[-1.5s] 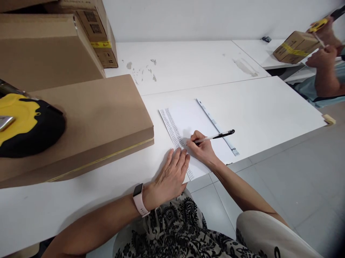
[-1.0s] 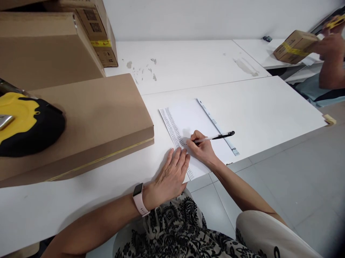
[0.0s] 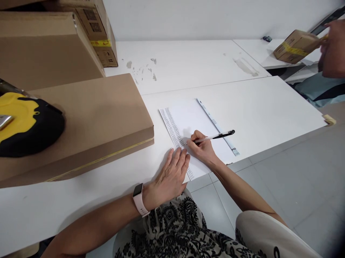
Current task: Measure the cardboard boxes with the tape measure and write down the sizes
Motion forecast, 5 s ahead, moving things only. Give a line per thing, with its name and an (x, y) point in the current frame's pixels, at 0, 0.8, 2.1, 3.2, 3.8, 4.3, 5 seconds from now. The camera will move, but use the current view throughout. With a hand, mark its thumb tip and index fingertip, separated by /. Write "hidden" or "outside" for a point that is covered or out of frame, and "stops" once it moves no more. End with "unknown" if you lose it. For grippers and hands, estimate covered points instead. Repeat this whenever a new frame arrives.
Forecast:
yellow and black tape measure: (26, 125) (26, 125) (25, 118) outside outside outside outside
left hand: (189, 182)/(189, 155) (189, 181)/(189, 155) (50, 139)/outside unknown
right hand: (187, 142)/(194, 144) (188, 142)/(195, 144) (191, 132)/(188, 123) (155, 94)/(165, 94) (132, 108)/(132, 100) (127, 111)/(122, 113) (127, 109)/(121, 113)

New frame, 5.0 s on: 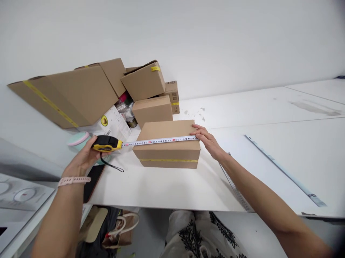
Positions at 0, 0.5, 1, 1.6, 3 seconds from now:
yellow and black tape measure: (106, 144) (136, 220) (187, 235) (176, 216) (163, 179)
left hand: (101, 133)/(106, 140) (125, 215)/(134, 204) (191, 253)/(174, 194) (168, 216)/(172, 189) (157, 165)/(165, 163)
right hand: (195, 134)/(191, 136) (209, 116)/(203, 126) (189, 109)/(188, 120) (180, 113)/(179, 113) (175, 118)/(176, 118)

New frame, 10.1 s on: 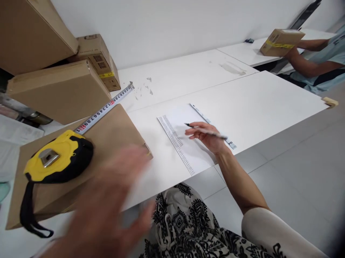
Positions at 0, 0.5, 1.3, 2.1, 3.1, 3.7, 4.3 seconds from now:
black and clear pen: (206, 131) (202, 141) (206, 137) stops
left hand: (147, 192)/(143, 152) (194, 185)/(193, 156) (192, 174)/(193, 155) stops
right hand: (195, 130)/(189, 128) (183, 137)/(180, 137) (184, 142)/(190, 144) stops

